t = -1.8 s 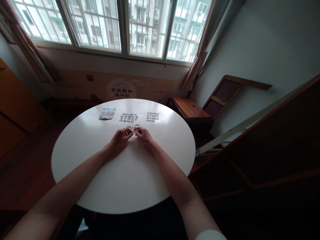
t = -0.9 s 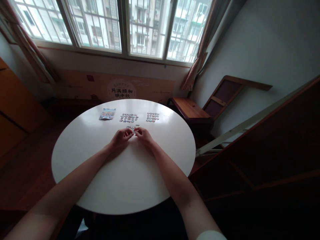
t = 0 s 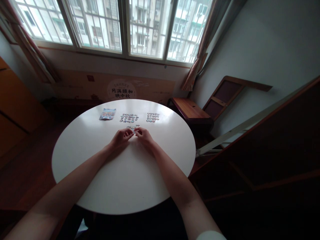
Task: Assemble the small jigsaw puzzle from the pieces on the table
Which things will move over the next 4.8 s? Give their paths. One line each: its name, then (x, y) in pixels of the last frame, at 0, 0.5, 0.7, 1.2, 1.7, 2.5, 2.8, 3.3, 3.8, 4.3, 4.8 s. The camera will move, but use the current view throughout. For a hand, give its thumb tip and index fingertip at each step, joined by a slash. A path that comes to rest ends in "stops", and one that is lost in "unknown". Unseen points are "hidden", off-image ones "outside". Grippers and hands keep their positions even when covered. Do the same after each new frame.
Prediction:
small jigsaw piece: (134, 131) (134, 131) (134, 131) (134, 132) (134, 132) (134, 131) (134, 131) (134, 130) (135, 131) (147, 126) (157, 126)
right hand: (136, 133)/(133, 131) (136, 133)/(133, 131) (136, 133)/(133, 131) (136, 133)/(133, 132) (136, 133)/(133, 132) (136, 133)/(134, 131) (136, 132)/(134, 132) (136, 132)/(135, 132) (137, 133)/(135, 133) (150, 128)/(148, 128) (157, 128)/(156, 128)

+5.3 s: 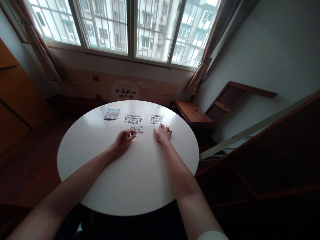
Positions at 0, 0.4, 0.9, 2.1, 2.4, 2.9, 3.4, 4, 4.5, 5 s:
right hand: (155, 129)/(159, 125) (156, 130)/(161, 122) (140, 135)/(139, 130) (142, 132)/(139, 132) (140, 133)/(138, 133) (140, 133)/(139, 133) (141, 132)/(139, 130) (140, 133)/(139, 133) stops

